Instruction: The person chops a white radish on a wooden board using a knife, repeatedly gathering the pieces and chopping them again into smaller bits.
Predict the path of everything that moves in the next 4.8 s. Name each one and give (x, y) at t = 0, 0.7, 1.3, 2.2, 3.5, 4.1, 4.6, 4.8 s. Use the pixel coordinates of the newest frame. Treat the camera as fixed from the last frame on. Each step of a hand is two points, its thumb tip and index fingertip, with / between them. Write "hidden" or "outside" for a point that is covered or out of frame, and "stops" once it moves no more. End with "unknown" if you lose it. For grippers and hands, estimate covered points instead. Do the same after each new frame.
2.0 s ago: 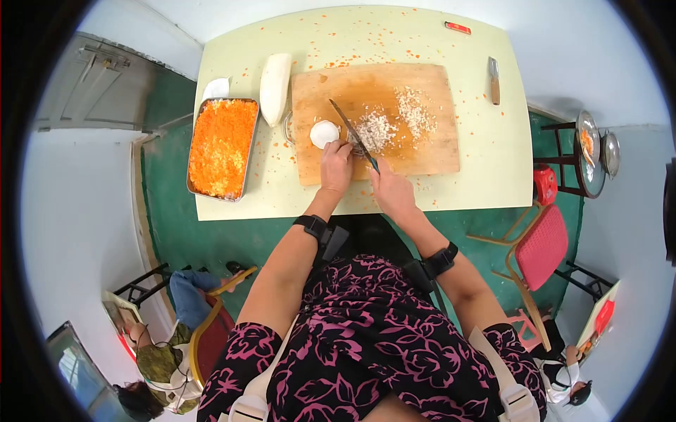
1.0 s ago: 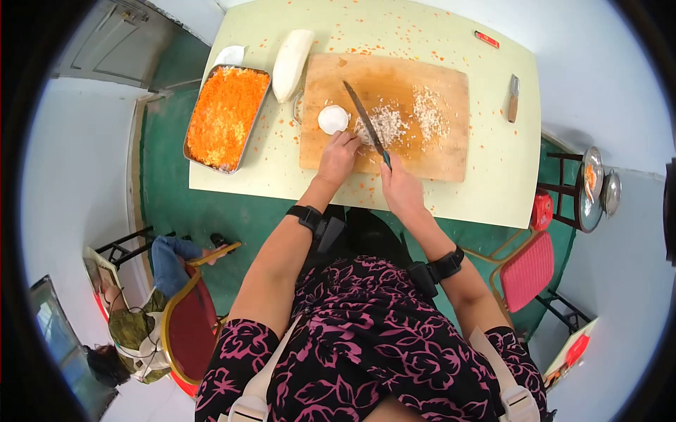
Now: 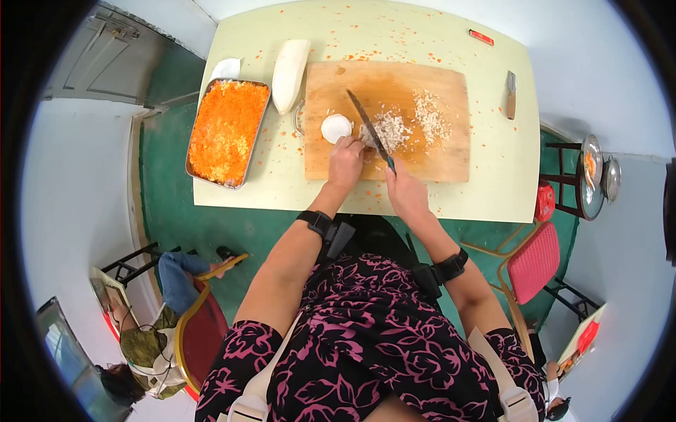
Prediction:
left hand: (362, 148)/(363, 145) (362, 148)/(363, 147) (360, 150)/(362, 146) (350, 149)/(348, 142) (361, 143)/(361, 139) stops
right hand: (387, 170)/(394, 159) (385, 171)/(390, 159) (381, 169)/(387, 159) (391, 169)/(398, 158) (386, 171)/(395, 151) (382, 170)/(390, 152) (380, 170)/(388, 150) (379, 168)/(387, 146)

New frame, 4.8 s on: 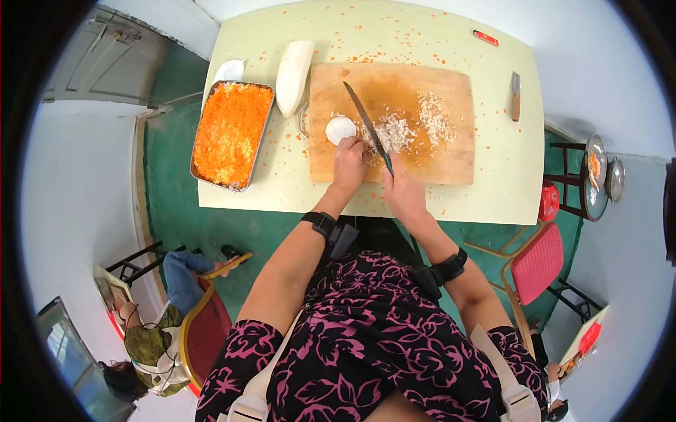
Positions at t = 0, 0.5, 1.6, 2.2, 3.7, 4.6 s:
large kitchen knife with dark green handle: (370, 129) (373, 127) (382, 136) (371, 142) (362, 129) (365, 146)
round white radish slice: (340, 131) (340, 131) (342, 148) (359, 141) (356, 138) (352, 140)
left hand: (364, 149)/(365, 145) (362, 150)/(363, 145) (332, 141)/(331, 137) (359, 155)/(361, 141) (361, 152)/(361, 143) (358, 154)/(357, 145)
right hand: (384, 171)/(391, 150) (388, 171)/(395, 152) (395, 176)/(401, 161) (386, 183)/(395, 164) (377, 169)/(386, 166) (387, 187)/(393, 183)

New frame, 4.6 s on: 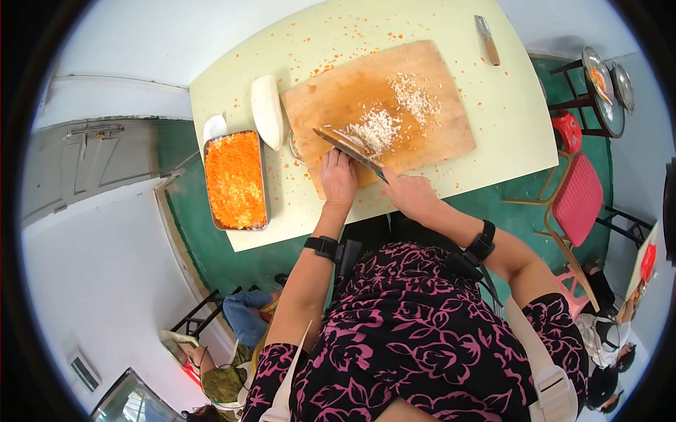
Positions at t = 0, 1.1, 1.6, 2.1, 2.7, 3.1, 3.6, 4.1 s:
large kitchen knife with dark green handle: (352, 153) (341, 142) (351, 156) (355, 156) (357, 157) (339, 141) (356, 159) (347, 148)
right hand: (386, 183)/(392, 177) (371, 172)/(377, 168) (383, 189)/(389, 181) (386, 189)/(394, 179) (389, 190)/(397, 182) (369, 169)/(376, 163) (388, 190)/(394, 179) (376, 174)/(384, 168)

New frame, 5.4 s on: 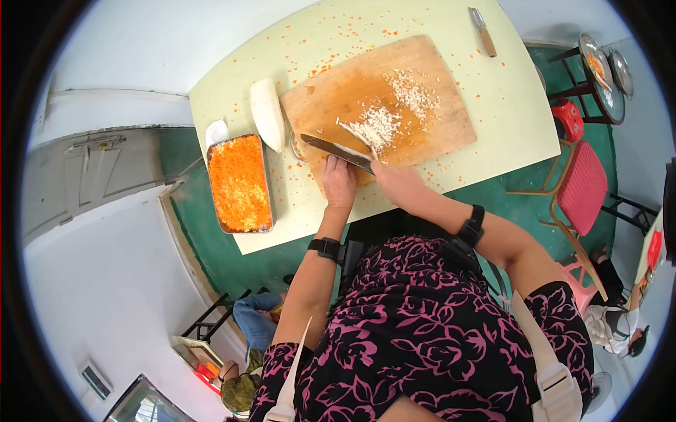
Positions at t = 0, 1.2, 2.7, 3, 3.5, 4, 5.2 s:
large kitchen knife with dark green handle: (341, 152) (345, 157) (343, 162) (349, 164) (345, 140) (344, 162) (342, 144)
right hand: (379, 178)/(384, 172) (379, 182)/(386, 174) (378, 185)/(387, 178) (385, 191)/(392, 181) (371, 168)/(379, 163) (378, 186)/(386, 179) (370, 172)/(379, 165)

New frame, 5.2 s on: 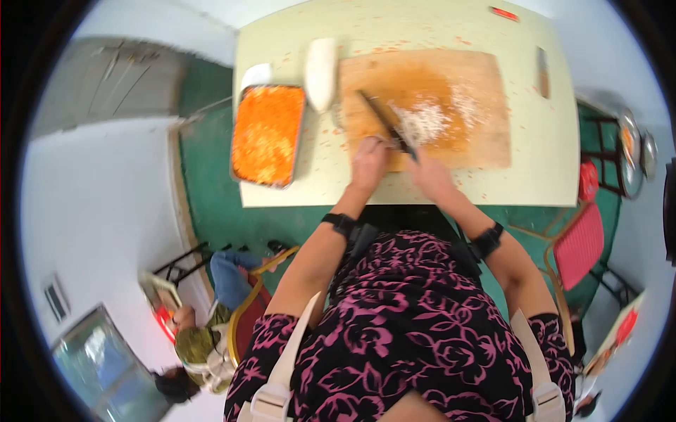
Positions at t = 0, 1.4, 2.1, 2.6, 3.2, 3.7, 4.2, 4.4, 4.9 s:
large kitchen knife with dark green handle: (389, 126) (390, 150) (389, 147) (389, 132) (391, 150) stops
right hand: (408, 161)/(418, 158) (414, 185)/(424, 175) (413, 182)/(424, 176) (409, 166)/(419, 164) (413, 184)/(424, 179) (410, 176)/(420, 175) (407, 177)/(419, 174) stops

